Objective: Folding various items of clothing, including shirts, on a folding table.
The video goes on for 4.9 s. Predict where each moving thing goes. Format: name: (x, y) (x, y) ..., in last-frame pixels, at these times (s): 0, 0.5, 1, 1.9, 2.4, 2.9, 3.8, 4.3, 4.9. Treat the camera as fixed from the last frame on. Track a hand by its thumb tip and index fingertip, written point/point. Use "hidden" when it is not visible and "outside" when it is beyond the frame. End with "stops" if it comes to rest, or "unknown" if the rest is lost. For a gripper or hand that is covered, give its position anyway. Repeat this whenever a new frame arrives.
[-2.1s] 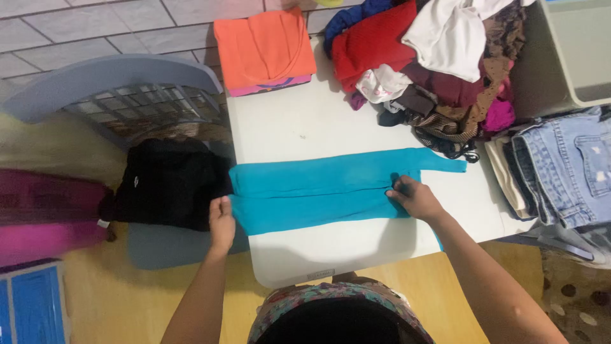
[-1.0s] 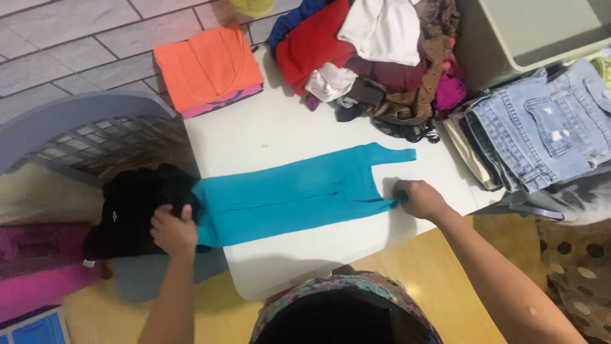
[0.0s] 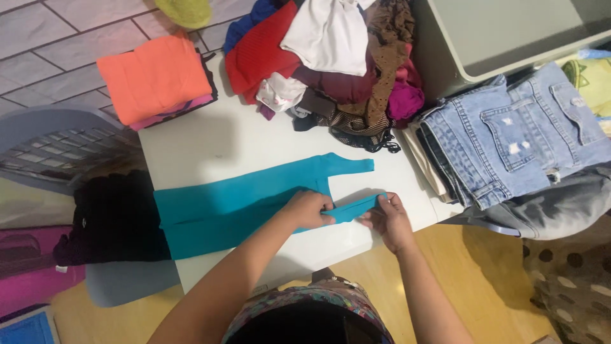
left hand: (331, 224)/(328, 214) (332, 209)/(329, 198) (291, 208)/(294, 205) (311, 225)/(323, 218) (328, 244)/(338, 220) (271, 193)/(273, 190) (170, 227)/(191, 233) (149, 225)/(159, 218) (172, 255)/(166, 236)
right hand: (381, 196)/(378, 199) (379, 194)/(382, 197) (321, 218)/(320, 209) (363, 213)/(368, 200) (368, 194)/(374, 188) (333, 191)/(330, 184) (285, 218)/(280, 207) (319, 230)/(314, 221) (360, 225)/(349, 214)

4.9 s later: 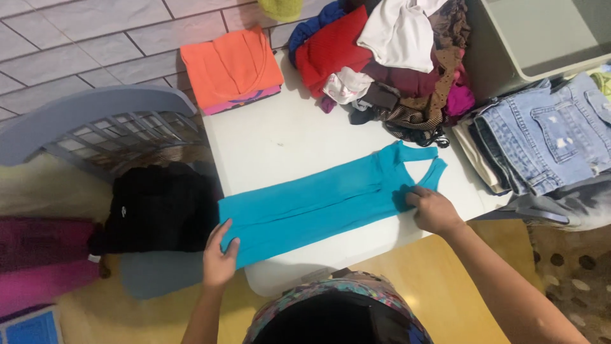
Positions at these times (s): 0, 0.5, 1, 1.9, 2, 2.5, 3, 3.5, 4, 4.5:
turquoise tank top: (320, 204) (326, 207) (326, 208) (327, 209) (326, 208) (326, 207) (325, 208) (333, 202) (335, 206) (331, 209)
left hand: (238, 239)/(231, 220) (229, 243)/(218, 240) (222, 243)/(220, 240) (365, 192)/(363, 184) (366, 189)/(362, 183) (362, 161)/(358, 160) (354, 165)/(355, 158) (387, 182)/(380, 177) (378, 199)/(376, 193) (373, 202)/(372, 194)
right hand: (419, 212)/(408, 202) (426, 152)/(432, 142) (436, 150)/(448, 145) (383, 165)/(389, 167) (384, 158)/(396, 160) (391, 154)/(392, 144) (399, 147)/(403, 138) (444, 158)/(446, 148) (429, 197)/(430, 187) (446, 199)/(443, 186)

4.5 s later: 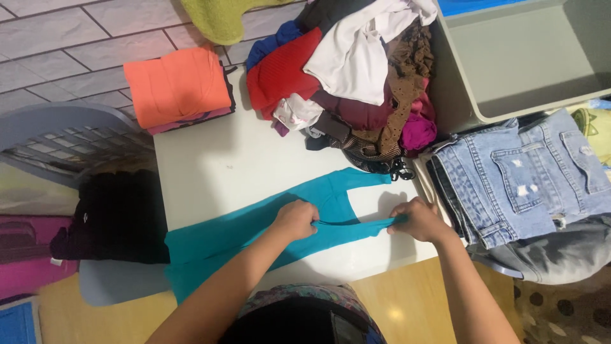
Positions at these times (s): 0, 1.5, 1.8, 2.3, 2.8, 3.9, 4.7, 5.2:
left hand: (314, 230)/(314, 221) (316, 218)/(314, 212) (264, 222)/(264, 218) (206, 266)/(198, 254) (245, 263)/(243, 249) (274, 242)/(269, 235) (178, 290)/(176, 281) (179, 267)/(179, 262)
right hand: (392, 233)/(392, 218) (368, 217)/(366, 207) (312, 221)/(320, 215) (313, 228)/(318, 217) (320, 232)/(323, 225) (310, 232)/(312, 221) (288, 252)/(278, 229) (284, 252)/(274, 229)

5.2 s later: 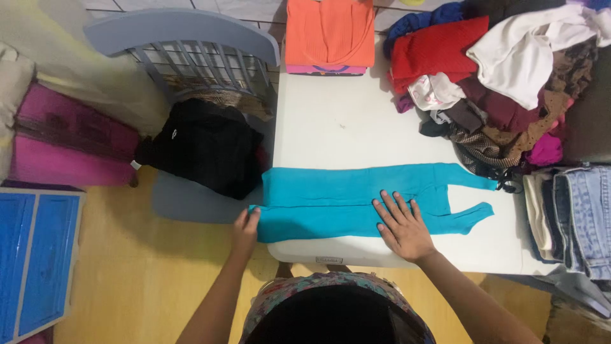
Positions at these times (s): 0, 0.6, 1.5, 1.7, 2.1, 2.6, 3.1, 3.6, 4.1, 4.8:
turquoise tank top: (365, 203) (366, 205) (359, 206) (360, 203) (398, 211) (382, 208) stops
left hand: (257, 211)/(254, 206) (257, 204)/(255, 202) (257, 194)/(256, 196) (259, 189)/(259, 195) (304, 185)/(294, 182) (279, 183)/(267, 187) (276, 187)/(275, 184) (276, 206)/(270, 202) (282, 191)/(275, 185) (282, 198)/(282, 196)
right hand: (381, 227)/(376, 201) (381, 227)/(376, 202) (437, 203)/(452, 206) (445, 199)/(451, 201) (488, 223)/(498, 227) (459, 223)/(468, 215) (429, 231)/(438, 224) (430, 240)/(434, 236) (431, 239)/(435, 234) (429, 233)/(433, 238)

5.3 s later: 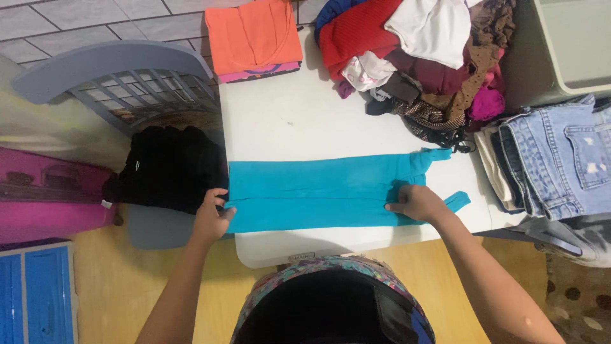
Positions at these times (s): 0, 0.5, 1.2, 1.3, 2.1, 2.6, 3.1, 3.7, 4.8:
left hand: (232, 207)/(222, 192) (242, 184)/(230, 181) (240, 200)/(245, 185) (237, 183)/(234, 188) (239, 170)/(242, 161) (239, 180)/(237, 162) (237, 183)/(236, 161) (235, 183)/(234, 159) (260, 175)/(243, 152)
right hand: (387, 209)/(404, 205) (388, 197)/(387, 185) (393, 187)/(390, 175) (396, 183)/(393, 174) (390, 177)/(388, 162) (387, 183)/(394, 164) (390, 184)/(397, 163) (387, 189)/(400, 164) (439, 162)/(455, 153)

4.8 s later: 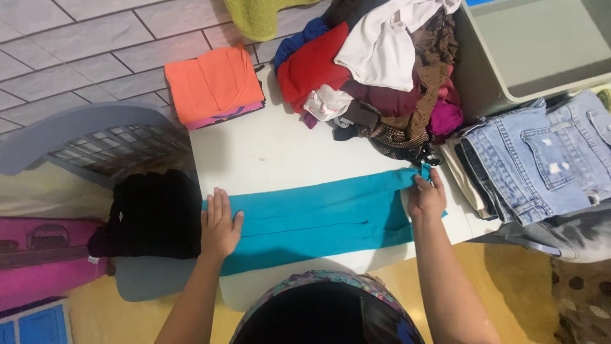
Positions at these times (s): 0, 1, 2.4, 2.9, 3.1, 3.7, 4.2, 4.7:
turquoise tank top: (319, 220) (317, 221) (310, 224) stops
left hand: (241, 213)/(223, 192) (241, 213)/(222, 191) (343, 210)/(340, 192) (346, 207)/(346, 195) (349, 210)/(342, 195) (342, 210)/(342, 196) (345, 206)/(343, 200) (350, 218)/(351, 201)
right hand: (418, 177)/(432, 166) (396, 179)/(406, 176) (366, 200)/(370, 193) (360, 184)/(350, 194) (369, 190)/(368, 189) (394, 180)/(392, 182) (399, 181)/(396, 182) (409, 175)/(413, 179)

